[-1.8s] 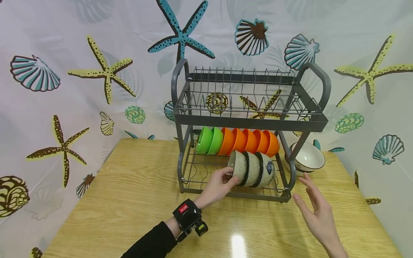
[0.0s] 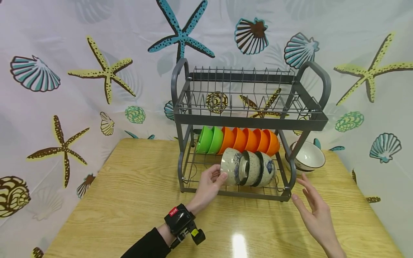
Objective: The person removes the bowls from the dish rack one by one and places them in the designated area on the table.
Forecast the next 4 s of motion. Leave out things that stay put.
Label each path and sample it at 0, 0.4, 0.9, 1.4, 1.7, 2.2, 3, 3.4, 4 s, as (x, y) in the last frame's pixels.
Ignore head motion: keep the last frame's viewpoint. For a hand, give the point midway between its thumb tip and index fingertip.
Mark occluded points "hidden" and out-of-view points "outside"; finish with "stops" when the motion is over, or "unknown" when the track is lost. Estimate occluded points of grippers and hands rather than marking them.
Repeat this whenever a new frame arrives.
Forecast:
speckled ceramic bowl with blue pattern: (233, 167) (232, 167) (241, 180) (246, 197) (245, 199) (248, 203) (265, 213) (276, 220) (295, 223)
left hand: (228, 170) (225, 170) (232, 188) (237, 205) (236, 210) (236, 211) (233, 196) (227, 191) (225, 192)
right hand: (291, 185) (289, 184) (275, 184) (258, 201) (256, 212) (254, 219) (268, 234) (279, 239) (293, 239)

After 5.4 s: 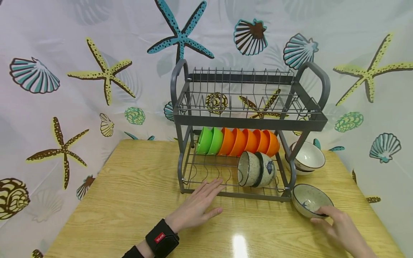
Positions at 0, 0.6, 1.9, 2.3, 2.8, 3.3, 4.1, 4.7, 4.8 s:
left hand: (224, 194) (224, 194) (228, 191) (231, 187) (237, 183) (243, 180) (247, 176) (250, 174) (250, 174)
right hand: (307, 215) (311, 209) (304, 204) (298, 205) (289, 207) (280, 209) (271, 209) stops

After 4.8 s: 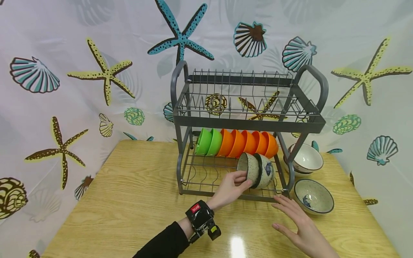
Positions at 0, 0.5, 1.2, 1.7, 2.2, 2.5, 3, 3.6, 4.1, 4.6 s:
speckled ceramic bowl with blue pattern: (248, 170) (249, 170) (250, 171) (245, 171) (242, 175) (240, 183) (239, 193) (242, 205) (256, 212) (274, 211)
left hand: (249, 175) (250, 174) (246, 174) (239, 172) (232, 175) (230, 179) (230, 189) (234, 205) (229, 189) (223, 188)
right hand: (269, 210) (269, 210) (269, 211) (269, 211) (271, 206) (270, 196) (259, 188) (252, 211) (264, 222) (280, 222)

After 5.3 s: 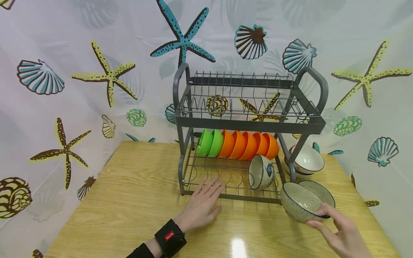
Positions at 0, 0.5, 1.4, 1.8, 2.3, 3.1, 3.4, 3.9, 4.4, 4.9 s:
speckled ceramic bowl with blue pattern: (304, 203) (320, 195) stops
right hand: (304, 216) (317, 211) (315, 207) (310, 206) (310, 209) (307, 203) (304, 200) (297, 200) (291, 201) (286, 202)

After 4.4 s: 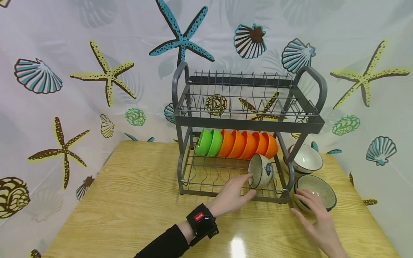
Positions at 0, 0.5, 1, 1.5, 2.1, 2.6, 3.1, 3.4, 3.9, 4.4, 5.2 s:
speckled ceramic bowl with blue pattern: (261, 171) (261, 171) (261, 171) (261, 171) (262, 170) (261, 172) (258, 173) (253, 175) (248, 186) (246, 195) (246, 199)
left hand: (253, 179) (258, 177) (260, 178) (263, 178) (261, 183) (257, 174) (251, 174) (246, 177) (238, 190) (236, 197) (234, 202)
right hand: (290, 200) (285, 201) (283, 201) (282, 201) (282, 201) (283, 201) (284, 198) (285, 192) (278, 179) (260, 183) (253, 206)

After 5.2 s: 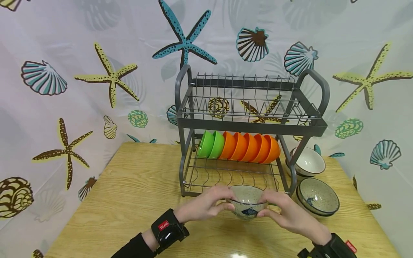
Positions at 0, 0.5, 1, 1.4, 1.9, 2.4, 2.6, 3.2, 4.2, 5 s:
speckled ceramic bowl with blue pattern: (248, 201) (253, 201) (267, 201) (285, 200) (308, 193) (327, 185) (329, 185) (328, 186) (322, 190) (322, 193)
left hand: (236, 205) (237, 197) (226, 186) (222, 183) stops
right hand: (255, 208) (260, 212) (272, 218) (288, 218) (309, 212) (324, 200) (326, 199) (322, 197) (312, 200) (311, 203)

